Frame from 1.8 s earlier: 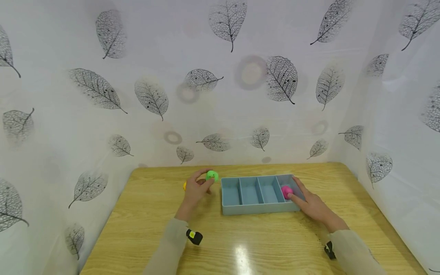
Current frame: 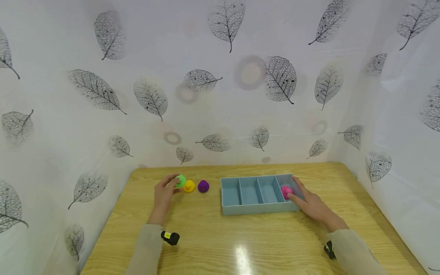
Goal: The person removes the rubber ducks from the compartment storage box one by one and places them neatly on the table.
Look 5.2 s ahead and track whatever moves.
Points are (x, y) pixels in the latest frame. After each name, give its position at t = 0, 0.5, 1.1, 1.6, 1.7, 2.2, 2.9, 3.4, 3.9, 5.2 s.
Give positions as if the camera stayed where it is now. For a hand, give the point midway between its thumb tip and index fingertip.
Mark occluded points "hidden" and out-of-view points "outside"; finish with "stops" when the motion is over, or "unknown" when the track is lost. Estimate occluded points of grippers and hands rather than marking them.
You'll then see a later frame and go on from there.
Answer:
left hand: (178, 177) (175, 178) (174, 181) (175, 182) (175, 181) (176, 182) (176, 182) (173, 182) (172, 182) (196, 175)

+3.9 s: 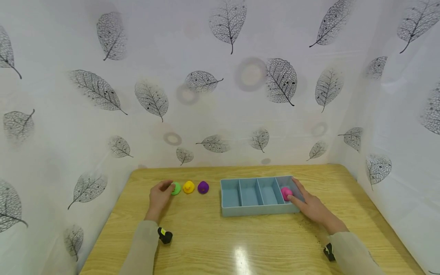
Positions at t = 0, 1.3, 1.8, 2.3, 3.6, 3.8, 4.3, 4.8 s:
left hand: (172, 183) (196, 175) (212, 176) (224, 177) (265, 181) (268, 182) (276, 183) (282, 185)

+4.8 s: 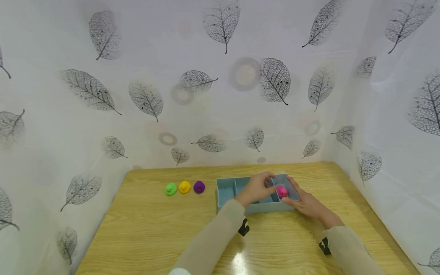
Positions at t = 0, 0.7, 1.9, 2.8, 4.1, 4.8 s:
pink rubber duck: (282, 192) (282, 192) (282, 190) (283, 191) (283, 187) (277, 177)
left hand: (277, 183) (282, 186) (285, 192) (285, 193) (285, 186) (279, 176)

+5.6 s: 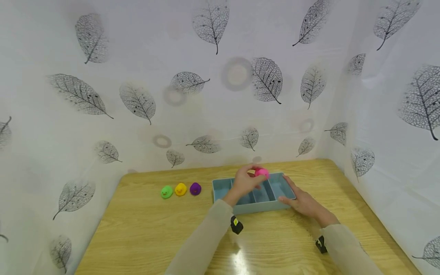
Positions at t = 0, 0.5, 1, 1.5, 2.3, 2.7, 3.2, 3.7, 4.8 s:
pink rubber duck: (262, 174) (253, 174) (241, 173) (228, 173) (207, 175) (194, 175) (182, 176) (168, 176) (153, 185)
left hand: (266, 173) (256, 172) (244, 173) (230, 174) (208, 175) (195, 175) (182, 176) (168, 177) (153, 185)

